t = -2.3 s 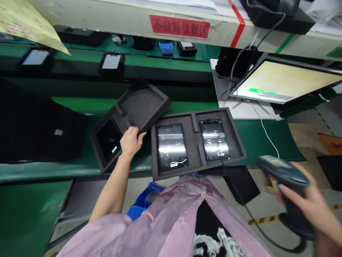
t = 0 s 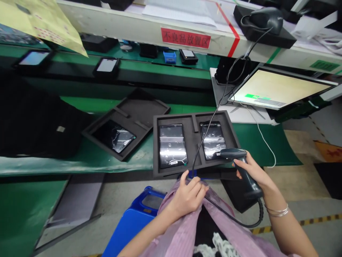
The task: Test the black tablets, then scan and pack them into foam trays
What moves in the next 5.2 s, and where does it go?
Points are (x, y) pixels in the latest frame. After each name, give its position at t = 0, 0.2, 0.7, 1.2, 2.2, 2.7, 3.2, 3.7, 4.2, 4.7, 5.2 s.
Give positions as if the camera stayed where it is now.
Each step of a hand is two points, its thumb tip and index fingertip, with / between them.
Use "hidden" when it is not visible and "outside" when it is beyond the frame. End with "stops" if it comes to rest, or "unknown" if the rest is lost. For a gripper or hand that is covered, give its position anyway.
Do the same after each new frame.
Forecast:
black foam tray with two tablets: (195, 143) (195, 143) (195, 143) (195, 142) (197, 127) (197, 127) (196, 127) (196, 125) (196, 126) (198, 111) (198, 111)
black foam tray with two tablets: hidden hidden hidden hidden (203, 158) (203, 158) (203, 158) (203, 158) (203, 158) (198, 158) (199, 142)
black corded barcode scanner: (242, 170) (226, 177) (195, 173) (238, 183) (242, 162) (244, 166) (207, 171) (201, 170) (202, 170) (228, 175) (242, 182)
left hand: (205, 187)/(202, 192) (211, 197)/(208, 197) (208, 208)/(205, 208) (204, 171)/(204, 158) (196, 150)/(195, 145) (201, 149)/(202, 146) (183, 157)/(178, 154) (181, 154)/(176, 152) (181, 153)/(176, 152) (199, 168)/(196, 158) (200, 150)/(193, 147)
right hand: (234, 160)/(238, 153) (217, 164)/(219, 159) (186, 165)/(192, 161) (235, 172)/(238, 165) (236, 161)/(237, 147) (238, 162)/(237, 149) (199, 164)/(203, 158) (195, 163)/(201, 154) (195, 163)/(201, 155) (222, 169)/(225, 155) (240, 173)/(242, 162)

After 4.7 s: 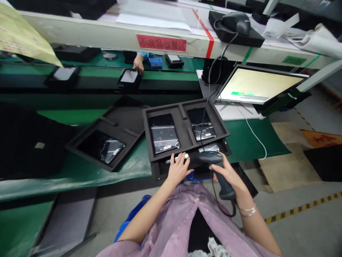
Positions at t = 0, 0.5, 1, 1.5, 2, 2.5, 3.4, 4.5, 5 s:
black foam tray with two tablets: (184, 127) (184, 127) (184, 127) (184, 127) (184, 127) (184, 127) (184, 127) (188, 110) (187, 110)
black foam tray with two tablets: (191, 158) (190, 143) (190, 138) (191, 137) (192, 138) (192, 138) (192, 138) (191, 128) (191, 128)
black foam tray with two tablets: hidden (192, 157) (192, 157) (192, 157) (192, 157) (192, 157) (190, 156) (193, 148) (193, 147)
black corded barcode scanner: (219, 171) (235, 177) (224, 157) (228, 163) (223, 155) (194, 159) (226, 179) (226, 167) (203, 171)
left hand: (193, 169)/(189, 160) (192, 150)/(185, 149) (192, 148)/(186, 146) (203, 145)/(210, 137) (189, 155)/(186, 155) (211, 179)/(212, 181) (188, 166)/(188, 162) (190, 156)/(188, 154) (189, 155)/(188, 153)
right hand: (213, 166)/(216, 153) (231, 168)/(233, 157) (219, 155)/(220, 143) (223, 156)/(224, 151) (217, 153)/(218, 143) (193, 164)/(195, 153) (220, 171)/(222, 159) (217, 157)/(219, 151) (194, 161)/(196, 158)

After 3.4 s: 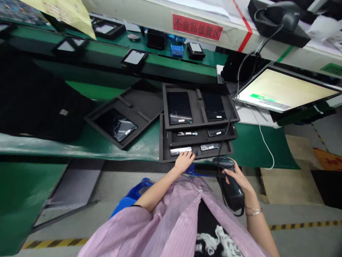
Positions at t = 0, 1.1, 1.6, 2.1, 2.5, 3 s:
black foam tray with two tablets: (201, 133) (203, 123) (203, 123) (203, 123) (203, 124) (200, 134)
black foam tray with two tablets: (197, 151) (202, 144) (203, 142) (203, 142) (203, 142) (199, 151)
black corded barcode scanner: (230, 180) (230, 169) (208, 168) (204, 168) (206, 168) (257, 163)
left hand: (193, 159)/(193, 156) (197, 150)/(195, 148) (197, 149)/(196, 147) (197, 148)/(196, 148) (197, 149)/(196, 148) (192, 153)/(193, 152)
right hand: (225, 170)/(228, 160) (224, 157)/(226, 151) (200, 156)/(202, 154) (198, 156)/(201, 153) (199, 156)/(202, 153) (251, 158)/(260, 152)

